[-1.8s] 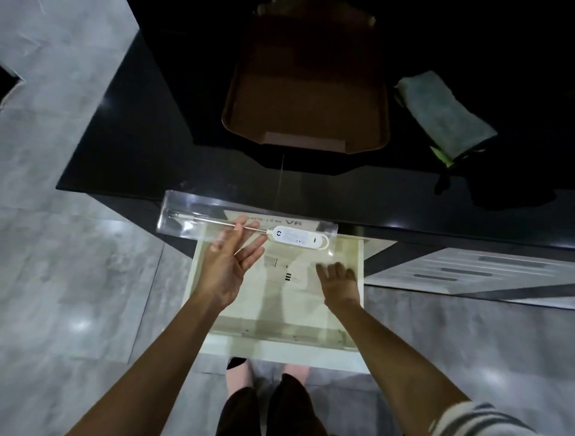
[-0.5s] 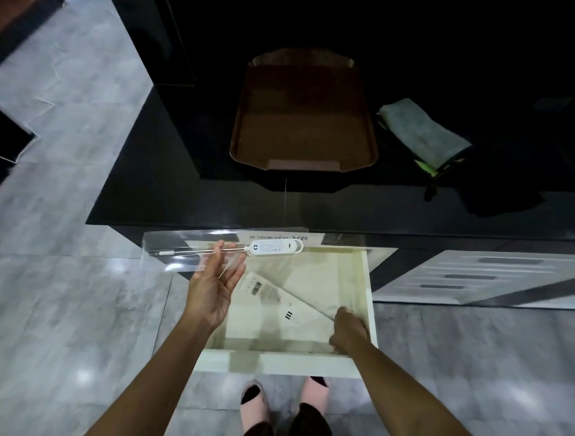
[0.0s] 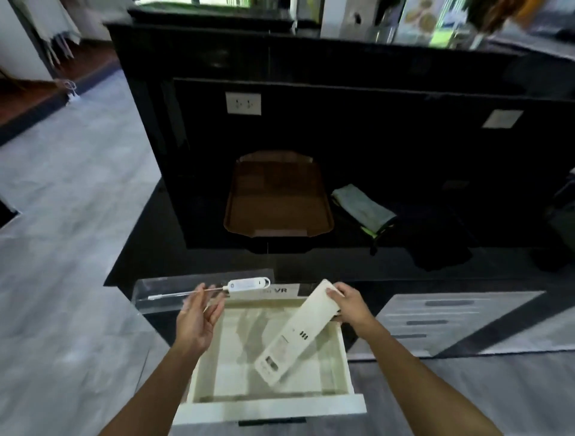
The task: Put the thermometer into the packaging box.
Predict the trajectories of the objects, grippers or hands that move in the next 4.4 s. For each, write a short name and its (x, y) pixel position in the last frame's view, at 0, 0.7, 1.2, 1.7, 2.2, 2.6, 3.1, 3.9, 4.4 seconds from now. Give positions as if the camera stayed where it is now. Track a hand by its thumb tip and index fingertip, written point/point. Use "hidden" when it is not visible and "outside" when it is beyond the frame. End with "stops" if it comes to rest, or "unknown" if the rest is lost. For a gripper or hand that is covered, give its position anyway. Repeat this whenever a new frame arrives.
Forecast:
digital probe thermometer in clear plastic blister: (211, 289) (203, 247) (205, 234) (212, 235) (212, 236) (218, 236) (219, 237) (222, 235) (245, 236)
white cardboard thermometer packaging: (299, 332) (328, 245) (333, 240) (340, 241) (338, 242) (344, 242) (345, 243) (340, 241) (274, 236)
left hand: (204, 290)/(208, 283) (193, 249)/(203, 245) (193, 235)/(202, 230) (200, 235)/(210, 229) (203, 236)/(213, 230) (205, 238)/(216, 234) (208, 238)/(219, 233) (213, 235)/(224, 229) (258, 239)/(262, 232)
right hand: (326, 291)/(325, 296) (391, 240)/(386, 238) (395, 239)/(389, 238) (403, 238)/(397, 235) (401, 241)/(395, 239) (408, 243)/(402, 241) (409, 241)/(404, 240) (404, 239)/(399, 237) (343, 234)/(337, 233)

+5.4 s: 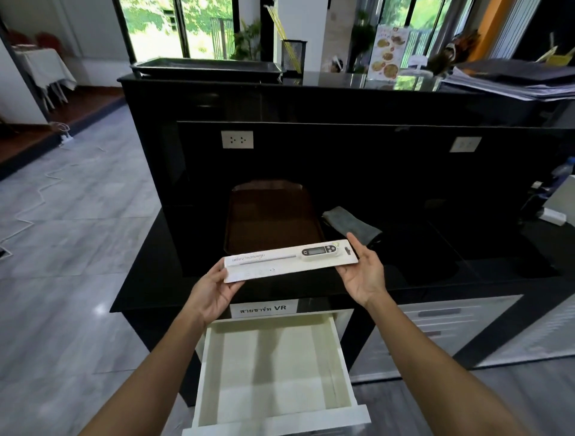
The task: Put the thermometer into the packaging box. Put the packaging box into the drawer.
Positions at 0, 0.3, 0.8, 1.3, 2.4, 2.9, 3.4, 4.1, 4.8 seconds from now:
digital probe thermometer in clear plastic blister: (292, 256) (284, 264) (283, 267) (285, 334) (268, 376) (263, 377) (266, 333) hidden hidden
white cardboard thermometer packaging: (290, 261) (283, 266) (282, 268) (286, 336) (269, 378) (264, 380) (266, 335) hidden hidden
white drawer: (274, 375) (274, 375) (274, 375) (274, 375) (274, 375) (265, 381) (266, 344) (275, 329) (275, 329)
left hand: (227, 269)/(237, 257) (214, 259)/(229, 256) (212, 263)/(226, 259) (226, 290)/(211, 274) (233, 289)/(222, 273) (226, 292)/(212, 278) (231, 287)/(218, 272) (233, 288)/(221, 272) (327, 227)/(328, 211)
right hand: (356, 246)/(346, 235) (347, 250)/(336, 242) (346, 251)/(332, 244) (332, 318)/(325, 319) (326, 372)/(320, 367) (340, 396)/(337, 408) (335, 337)/(325, 342) (343, 300)/(318, 309) (380, 236)/(390, 242)

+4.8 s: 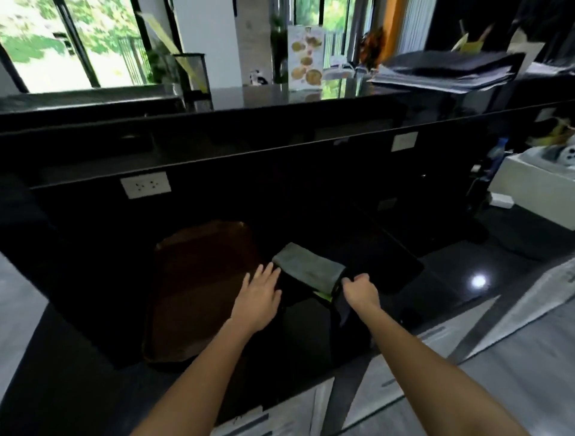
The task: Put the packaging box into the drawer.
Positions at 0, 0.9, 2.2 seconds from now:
folded grey-green cloth: (309, 268) (309, 251) (214, 302)
left hand: (278, 285)/(276, 262) (286, 248)/(274, 235) (189, 224)/(171, 209)
right hand: (345, 277)/(357, 279) (328, 239)/(336, 240) (213, 220)/(222, 201)

